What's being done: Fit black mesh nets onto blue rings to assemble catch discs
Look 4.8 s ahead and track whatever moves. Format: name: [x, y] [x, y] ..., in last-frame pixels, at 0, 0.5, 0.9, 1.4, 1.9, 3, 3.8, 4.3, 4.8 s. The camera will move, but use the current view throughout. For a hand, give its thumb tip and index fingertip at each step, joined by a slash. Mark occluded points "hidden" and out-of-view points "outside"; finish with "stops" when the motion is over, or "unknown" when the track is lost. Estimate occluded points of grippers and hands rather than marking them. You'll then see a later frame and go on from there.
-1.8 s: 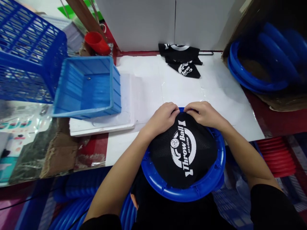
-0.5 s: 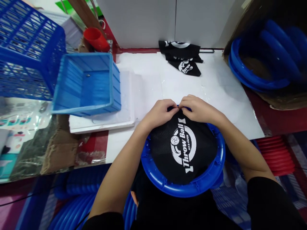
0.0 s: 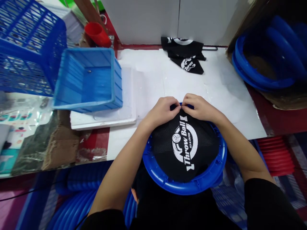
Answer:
blue plastic ring: [185, 149] [185, 152] [191, 149] [191, 143] stops
black Throw Ball mesh net: [185, 144] [185, 145] [191, 142] [191, 137] [191, 138] [190, 138] stops
left hand: [178, 107]/[179, 111] [175, 112]/[177, 112] [179, 124]/[178, 118] [180, 115]/[179, 112] [175, 108]/[175, 109] [173, 105]/[172, 108] stops
right hand: [183, 107]/[184, 111] [185, 107]/[185, 109] [190, 113]/[181, 116] [187, 117]/[184, 113] [187, 107]/[190, 105] [186, 104]/[189, 106] stops

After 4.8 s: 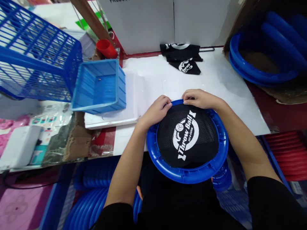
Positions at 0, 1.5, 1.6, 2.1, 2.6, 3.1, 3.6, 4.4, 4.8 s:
right hand: [183, 103]/[185, 105] [178, 103]/[180, 106] [178, 103]/[180, 106] [178, 104]/[180, 106] [177, 103]/[180, 106] [179, 104]/[181, 106] [179, 105]/[181, 107] [182, 110]/[180, 109] [184, 105]/[182, 107]

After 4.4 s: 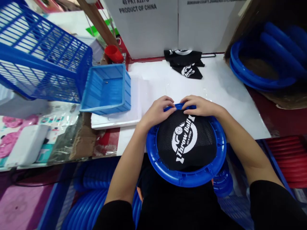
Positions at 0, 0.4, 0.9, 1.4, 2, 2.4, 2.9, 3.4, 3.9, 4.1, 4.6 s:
blue plastic ring: [186, 146] [187, 142] [187, 132] [189, 140] [184, 143] [184, 143] [186, 144] [187, 144] [186, 143] [185, 143] [183, 143]
black Throw Ball mesh net: [186, 139] [186, 135] [187, 127] [189, 134] [185, 135] [185, 136] [187, 138] [188, 137] [187, 137] [186, 136] [184, 137]
left hand: [175, 109]/[175, 110] [173, 111]/[175, 109] [176, 116]/[174, 110] [178, 123]/[170, 121] [169, 110]/[166, 114] [171, 119]/[168, 117] [172, 125]/[166, 121] [171, 120]/[169, 116] [168, 114]/[167, 116] [166, 112]/[166, 114] [165, 110]/[164, 113]
right hand: [184, 113]/[182, 112] [186, 108]/[184, 110] [202, 114]/[195, 92] [191, 117]/[188, 113] [190, 107]/[193, 107] [191, 109]/[193, 109] [189, 116]/[188, 115] [190, 109]/[191, 110] stops

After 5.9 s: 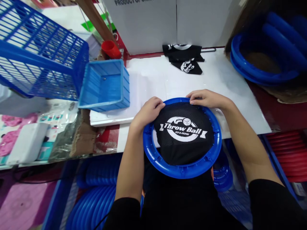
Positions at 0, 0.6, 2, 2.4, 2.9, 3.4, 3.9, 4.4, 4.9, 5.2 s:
left hand: [164, 104]/[162, 109] [164, 105]/[163, 108] [176, 121]/[180, 110] [176, 113]/[176, 112] [172, 105]/[174, 108] [171, 103]/[170, 107] [170, 103]/[170, 106] [171, 103]/[171, 106] [178, 103]/[178, 104] [177, 102]/[177, 105]
right hand: [190, 104]/[191, 106] [190, 104]/[191, 106] [188, 105]/[183, 107] [182, 113]/[177, 112] [182, 106]/[185, 106] [183, 102]/[186, 105] [183, 102]/[186, 104] [182, 102]/[185, 103] [182, 102]/[184, 104] [179, 102]/[179, 103]

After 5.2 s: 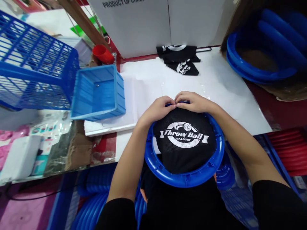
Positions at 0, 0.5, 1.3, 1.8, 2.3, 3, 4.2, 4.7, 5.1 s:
blue plastic ring: [184, 145] [184, 144] [186, 143] [182, 120] [189, 134] [191, 139] [186, 143] [183, 145] [182, 144]
black Throw Ball mesh net: [184, 138] [184, 137] [187, 135] [183, 116] [190, 128] [192, 135] [186, 138] [184, 140] [182, 138]
left hand: [174, 106]/[175, 108] [174, 104]/[174, 107] [170, 103]/[165, 104] [172, 111]/[167, 107] [180, 123]/[175, 114] [181, 121]/[178, 119] [175, 115]/[173, 114] [167, 112]/[167, 114] [165, 107]/[167, 110]
right hand: [176, 105]/[177, 107] [176, 105]/[178, 107] [185, 109]/[183, 106] [199, 102]/[199, 95] [189, 107]/[187, 103] [192, 119]/[189, 112] [190, 108]/[189, 109] [190, 109]/[190, 111] [191, 106]/[192, 109]

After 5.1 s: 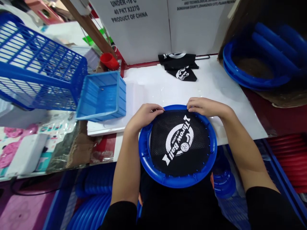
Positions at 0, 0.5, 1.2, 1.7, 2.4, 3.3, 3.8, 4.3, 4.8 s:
left hand: [163, 111]/[165, 113] [162, 111]/[165, 111] [160, 112]/[166, 111] [159, 112]/[164, 108] [176, 126]/[176, 116] [169, 110]/[172, 111] [170, 112]/[173, 110] [170, 109]/[172, 107] [169, 109]/[172, 107]
right hand: [188, 110]/[189, 113] [187, 110]/[189, 112] [187, 109]/[188, 112] [188, 110]/[189, 112] [183, 121]/[176, 118] [180, 112]/[181, 112] [180, 109]/[182, 111] stops

